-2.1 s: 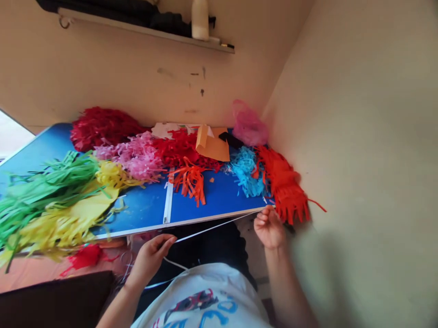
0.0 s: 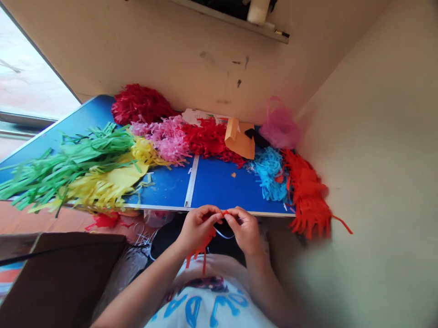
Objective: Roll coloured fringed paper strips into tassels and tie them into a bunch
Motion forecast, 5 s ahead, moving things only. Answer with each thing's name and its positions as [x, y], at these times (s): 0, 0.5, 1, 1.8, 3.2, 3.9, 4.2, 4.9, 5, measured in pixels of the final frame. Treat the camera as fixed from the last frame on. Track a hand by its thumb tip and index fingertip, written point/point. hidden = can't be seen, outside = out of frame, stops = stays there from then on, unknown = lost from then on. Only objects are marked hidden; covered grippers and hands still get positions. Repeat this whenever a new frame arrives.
orange paper tassel: [205, 241] [215, 232] [215, 243] [209, 238] [223, 239] stops
light blue paper tassel: hidden hidden hidden hidden hidden [266, 163] [267, 157] [262, 191] [252, 243]
thin white ribbon: [226, 237] [227, 235] [225, 236] hidden [263, 256] [247, 241] [244, 244] [295, 254] [306, 255]
left hand: [222, 214]/[222, 216] [220, 215]/[224, 214] [219, 217]/[222, 217] [221, 212]/[217, 212] [243, 223]/[241, 223] [260, 163]/[257, 163] [266, 155]/[262, 143] [252, 193]/[259, 184] [243, 223]/[248, 218]

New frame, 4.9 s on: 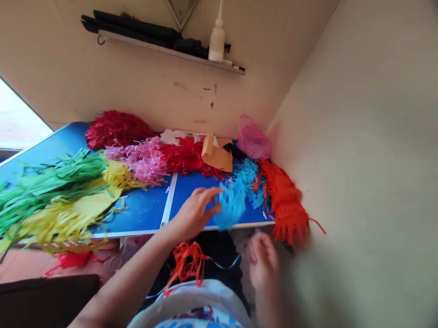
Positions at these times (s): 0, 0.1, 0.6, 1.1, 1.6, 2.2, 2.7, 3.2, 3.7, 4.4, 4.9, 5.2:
light blue paper tassel: [230, 204] [223, 259] [195, 260] [180, 273] [187, 262] [184, 273] [181, 269] [179, 269] [182, 276] stops
thin white ribbon: [266, 264] [274, 264] [205, 231] [206, 261] [206, 226] [198, 237] [204, 255] [210, 263] [197, 233] [204, 235] hidden hidden
left hand: [221, 208]/[227, 198] [215, 240]/[219, 234] [201, 241]/[202, 228] [196, 237]/[201, 233] [198, 237]/[197, 234] [193, 235]/[193, 235] [194, 237]/[194, 237] [186, 230]/[184, 232] [191, 232]/[190, 236] [191, 233]/[192, 236] stops

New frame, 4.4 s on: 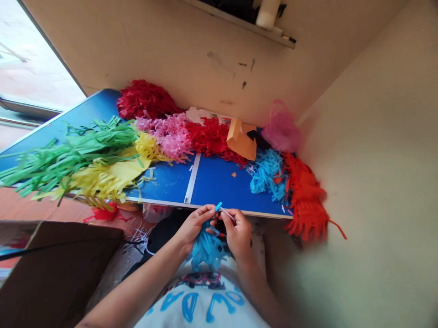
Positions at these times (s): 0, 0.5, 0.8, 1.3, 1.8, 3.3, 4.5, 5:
orange paper tassel: [219, 234] [219, 234] [219, 234] [219, 234] hidden hidden hidden [203, 230]
light blue paper tassel: [207, 246] [208, 245] [207, 244] [203, 241] [209, 245] [206, 248] [207, 253] [179, 219]
thin white ribbon: [228, 215] hidden hidden hidden hidden hidden [245, 231] [266, 236]
left hand: [217, 211]/[216, 213] [221, 215]/[218, 215] [217, 214]/[215, 213] [218, 220]/[212, 217] [220, 215]/[220, 214] [222, 219]/[219, 219] [222, 219]/[218, 218] [203, 235]/[202, 239]
right hand: [224, 213]/[223, 215] [223, 216]/[219, 213] [220, 218]/[220, 215] [223, 213]/[220, 218] [227, 215]/[223, 208] [218, 217]/[214, 211] [221, 215]/[217, 207] [358, 224]/[339, 223]

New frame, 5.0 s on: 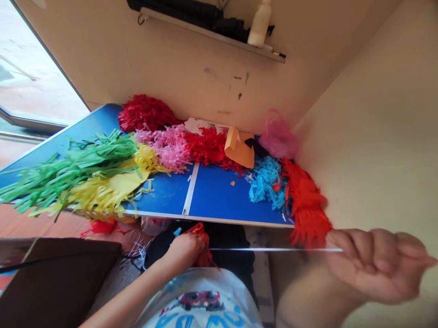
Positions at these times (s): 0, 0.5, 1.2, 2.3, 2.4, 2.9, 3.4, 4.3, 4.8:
light blue paper tassel: [178, 233] [190, 252] stops
red fringed paper strip: hidden [207, 147] [212, 147] [212, 146] [209, 146] [181, 100] [191, 162] [213, 194] [212, 198]
thin white ribbon: [267, 250] [208, 254] [232, 242] stops
left hand: [202, 250]/[201, 255] [225, 161]/[224, 159] [212, 156]/[209, 155] [211, 151]/[208, 148] [207, 152]/[208, 149] [148, 70]/[150, 57] [179, 189]/[187, 173] [208, 215]/[213, 206] [203, 207]/[205, 208]
right hand: [355, 238]/[336, 237] [215, 254]/[213, 260] [215, 177]/[212, 168] [200, 167]/[207, 157] [200, 168]/[209, 158] [206, 170]/[212, 168] [183, 205]/[180, 186] [233, 196]/[237, 190] [226, 206]/[222, 206]

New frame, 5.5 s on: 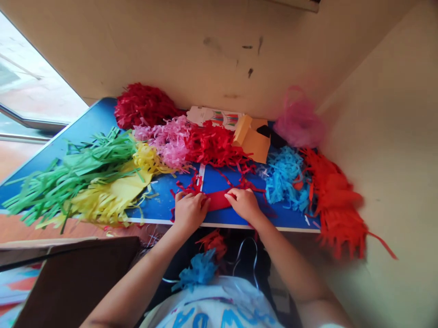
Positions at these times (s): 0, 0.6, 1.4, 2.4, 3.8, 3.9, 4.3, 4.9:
left hand: [209, 198]/[205, 201] [209, 195]/[203, 200] [214, 208]/[216, 201] [207, 196]/[203, 200] [208, 202]/[206, 206] [208, 200]/[205, 206] [206, 202]/[214, 204] [209, 202]/[213, 205]

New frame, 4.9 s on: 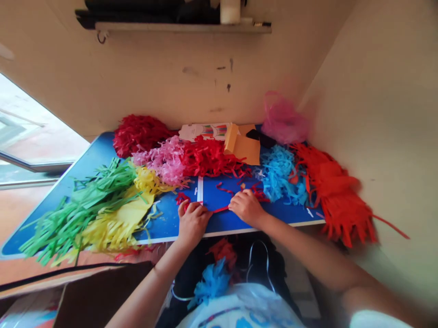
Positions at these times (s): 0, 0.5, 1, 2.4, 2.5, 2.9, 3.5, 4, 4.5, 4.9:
red fringed paper strip: [219, 210] [218, 212] [220, 210] [228, 255] [227, 253] [224, 264] [225, 266] [220, 265] [209, 256] [219, 259]
left hand: [211, 213]/[215, 215] [210, 212]/[209, 216] [214, 213]/[219, 212] [228, 239]/[231, 237] [225, 236]/[226, 234] [214, 227]/[216, 230] [225, 234]/[228, 240] [220, 234]/[223, 242] [204, 227]/[208, 229] [221, 234]/[223, 234]
right hand: [227, 207]/[228, 210] [229, 206]/[232, 208] [225, 206]/[227, 210] [227, 234]/[229, 236] [230, 224]/[231, 225] [263, 177]/[261, 179] [219, 183]/[216, 181] [205, 175]/[200, 173] [211, 186]/[208, 186] [227, 230]/[230, 226]

